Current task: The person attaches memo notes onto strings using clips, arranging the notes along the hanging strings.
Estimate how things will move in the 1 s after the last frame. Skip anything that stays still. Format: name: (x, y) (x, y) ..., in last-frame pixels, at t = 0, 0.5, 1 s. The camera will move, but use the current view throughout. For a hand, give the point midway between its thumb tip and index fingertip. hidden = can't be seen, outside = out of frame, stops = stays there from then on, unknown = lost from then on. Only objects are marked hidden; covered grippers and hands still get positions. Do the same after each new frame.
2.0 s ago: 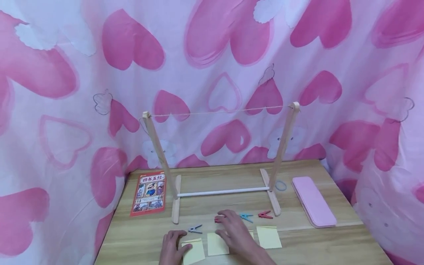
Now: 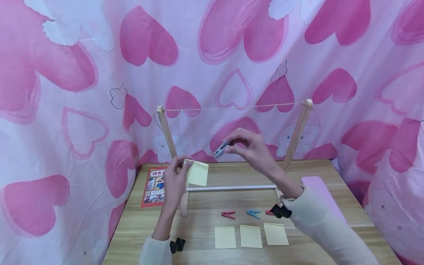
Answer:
yellow memo note: (197, 173) (202, 138) hidden
gray-blue clip: (221, 150) (211, 114) hidden
left hand: (191, 160) (195, 128) unknown
right hand: (225, 146) (215, 107) unknown

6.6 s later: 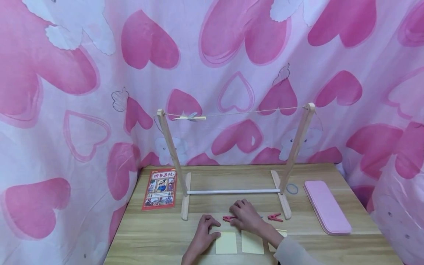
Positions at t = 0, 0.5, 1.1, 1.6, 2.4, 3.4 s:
yellow memo note: (226, 242) (226, 242) (220, 214) (222, 170) (223, 131) hidden
red clip: (228, 219) (229, 218) (235, 189) (237, 159) (230, 112) hidden
left hand: (222, 232) (221, 233) (214, 202) (214, 157) (214, 126) unknown
right hand: (231, 217) (231, 218) (236, 188) (240, 157) (233, 109) unknown

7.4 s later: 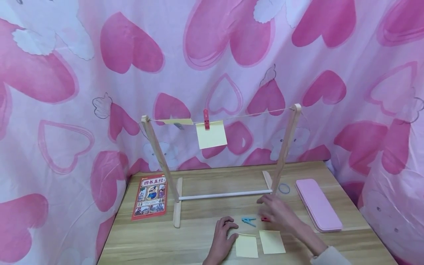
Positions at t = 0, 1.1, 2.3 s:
yellow memo note: (246, 246) (238, 237) hidden
light blue clip: (248, 222) (251, 212) hidden
left hand: (241, 234) (234, 221) unknown

